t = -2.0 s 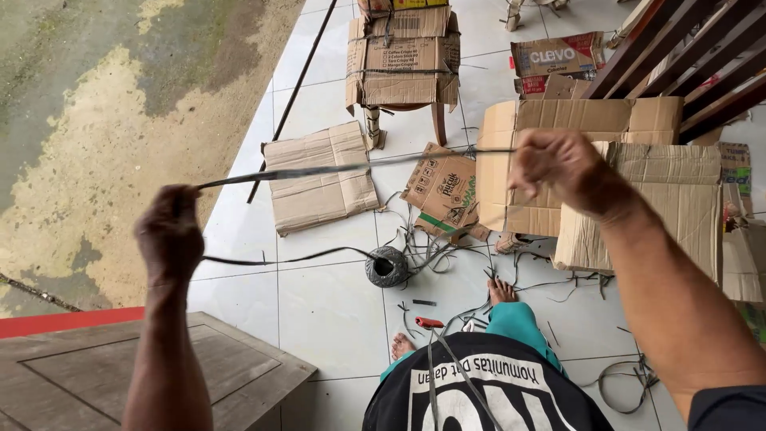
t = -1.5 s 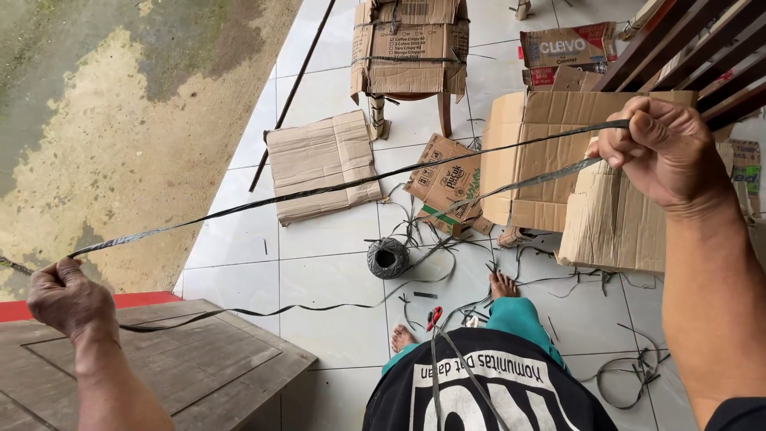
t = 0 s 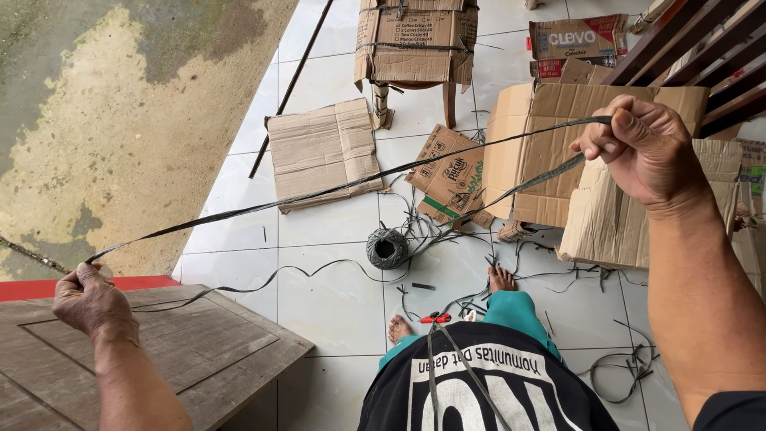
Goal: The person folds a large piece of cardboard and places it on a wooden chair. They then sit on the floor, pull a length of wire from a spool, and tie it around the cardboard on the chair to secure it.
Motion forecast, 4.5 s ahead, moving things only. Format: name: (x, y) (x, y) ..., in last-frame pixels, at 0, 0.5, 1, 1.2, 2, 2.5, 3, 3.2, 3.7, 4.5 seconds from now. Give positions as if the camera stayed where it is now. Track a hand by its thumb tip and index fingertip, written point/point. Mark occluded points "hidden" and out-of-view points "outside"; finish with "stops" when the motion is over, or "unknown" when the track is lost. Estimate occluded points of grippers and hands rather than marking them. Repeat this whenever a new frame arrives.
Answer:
ball of black plastic twine: (387, 249) (387, 249) (387, 249) (387, 249) (387, 249) (387, 249) (387, 249) (388, 243) (396, 241) (406, 246)
length of black plastic twine: (349, 183) (350, 187) (345, 185) (339, 180) (348, 195) (394, 315) (432, 251) (432, 251) (432, 251) (434, 264)
left hand: (83, 267)/(97, 269) (84, 270)/(102, 271) (69, 275)/(85, 278) (55, 273)/(71, 278) (133, 279)/(149, 290) (306, 350)/(298, 358) (389, 254)/(379, 265) (401, 228)/(393, 249) (392, 245)/(387, 246) (400, 254)/(394, 248)
right hand: (619, 115)/(615, 138) (612, 121)/(608, 139) (607, 115)/(602, 130) (604, 115)/(598, 128) (564, 154)/(563, 161) (477, 247)/(484, 254) (453, 268)/(449, 263) (442, 268)/(439, 263) (441, 256)/(437, 249) (425, 233)/(423, 225)

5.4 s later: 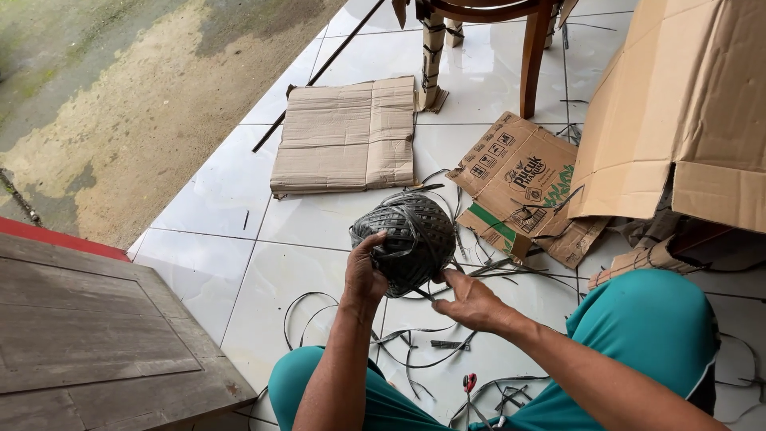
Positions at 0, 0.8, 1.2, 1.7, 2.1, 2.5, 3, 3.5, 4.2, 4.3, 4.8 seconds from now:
ball of black plastic twine: (403, 243) (327, 280) (347, 281) (349, 276) (353, 269) stops
length of black plastic twine: (427, 296) (484, 215) (484, 210) (479, 205) (465, 225) (442, 215) (451, 184) (435, 229) (437, 258) (446, 251) (453, 210)
left hand: (386, 233)/(385, 235) (339, 257)/(336, 268) (348, 280)/(347, 278) (340, 262)/(344, 274) (397, 207)/(398, 187) (353, 210)/(350, 226) (288, 231)/(277, 221) (367, 227)/(357, 238) (435, 253)/(429, 225) (421, 234)/(416, 247) (219, 260)/(211, 264)
right hand: (433, 302)/(434, 284) (608, 188)/(592, 202) (548, 214)/(531, 224) (533, 219)/(517, 227) (495, 238)/(481, 251) (530, 218)/(527, 243) (553, 211)/(539, 233) (508, 231)/(508, 257) (456, 256)/(460, 273) (468, 247)/(470, 271) (578, 201)/(568, 224)

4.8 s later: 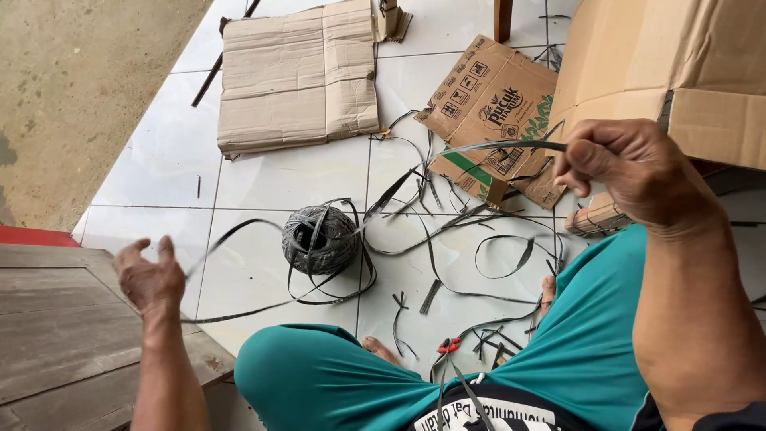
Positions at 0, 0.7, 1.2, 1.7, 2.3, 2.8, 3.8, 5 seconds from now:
length of black plastic twine: (419, 168) (405, 203) (426, 192) (472, 150) (420, 164) (451, 213) (436, 216) (443, 228)
left hand: (162, 241)/(154, 246) (190, 269)/(192, 287) (382, 185)/(386, 213) (201, 254)/(199, 258) (251, 188)/(264, 206) (416, 200)/(419, 179) (406, 195)/(420, 184) (441, 216)/(443, 220)
right hand: (568, 149)/(554, 176) (616, 123)/(612, 153) (460, 183)/(468, 208) (588, 129)/(587, 160) (593, 136)/(590, 171) (479, 200)/(473, 221) (441, 226)/(441, 244) (443, 205)/(438, 210)

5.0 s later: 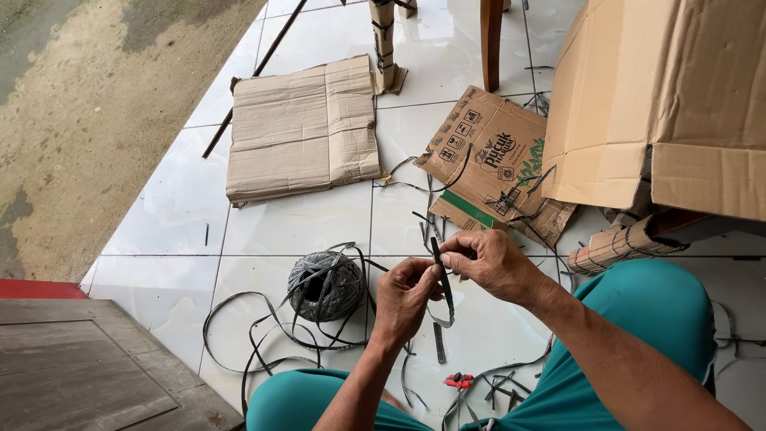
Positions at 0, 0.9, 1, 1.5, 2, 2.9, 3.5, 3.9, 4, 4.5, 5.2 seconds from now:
length of black plastic twine: (443, 278) (427, 270) (428, 272) (465, 278) (441, 271) (441, 265) (431, 265) stops
left hand: (440, 266)/(443, 269) (401, 254)/(410, 257) (397, 252)/(408, 253) (458, 304)/(463, 307) (446, 280)/(454, 287) (438, 269)/(440, 275) (431, 267)/(434, 269) (432, 270)/(434, 268) (432, 270)/(435, 269) (428, 270)/(430, 271) (429, 271)/(433, 277)
right hand: (442, 256)/(437, 260) (439, 276)/(435, 278) (437, 275)/(435, 277) (470, 207)/(470, 212) (448, 244)/(440, 246) (440, 256)/(438, 258) (437, 259)/(437, 263) (440, 266)/(436, 269) stops

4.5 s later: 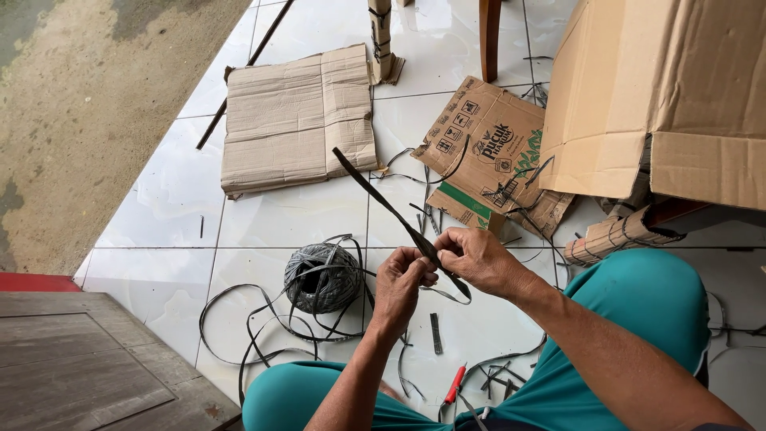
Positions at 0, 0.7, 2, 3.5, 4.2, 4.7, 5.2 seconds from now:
length of black plastic twine: (431, 254) (433, 253) (445, 248) (415, 255) (434, 265) (421, 252) (470, 256)
left hand: (428, 258)/(430, 259) (428, 260)/(432, 266) (446, 267)/(445, 275) (409, 254)/(410, 259) (425, 259)/(422, 262) (384, 252)/(389, 259) (312, 284)/(300, 286)
right hand: (440, 254)/(435, 256) (440, 256)/(435, 259) (442, 225)/(443, 231) (418, 247)/(423, 264) (425, 238)/(429, 260) (467, 199)/(452, 224) (684, 166)/(654, 193)

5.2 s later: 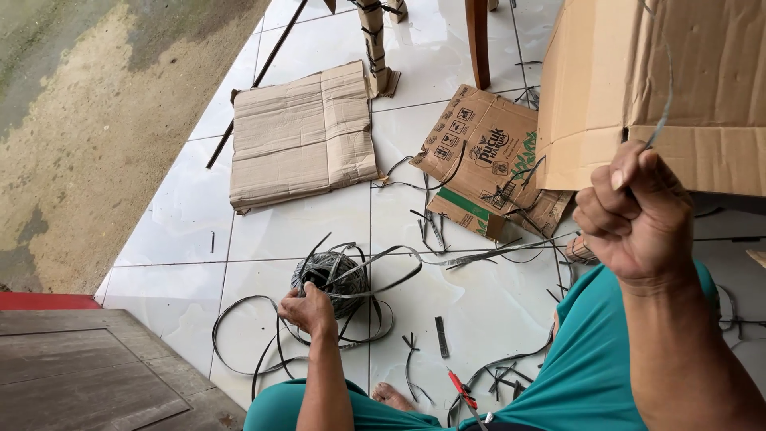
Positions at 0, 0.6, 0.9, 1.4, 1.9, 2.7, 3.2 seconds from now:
length of black plastic twine: (461, 259) (471, 272) (452, 262) (403, 296) (411, 245) (501, 234) (423, 282)
left hand: (315, 294)/(303, 297) (425, 303)/(423, 305) (375, 300)/(374, 270) (409, 300)/(398, 284) (320, 296)/(312, 276) (257, 336)/(240, 326) (367, 245)/(394, 254)
right hand: (642, 160)/(618, 187) (552, 167)/(535, 192) (535, 175)/(520, 202) (404, 296)/(413, 297) (472, 202)/(465, 223) (530, 191)/(518, 213) (492, 296)/(483, 267)

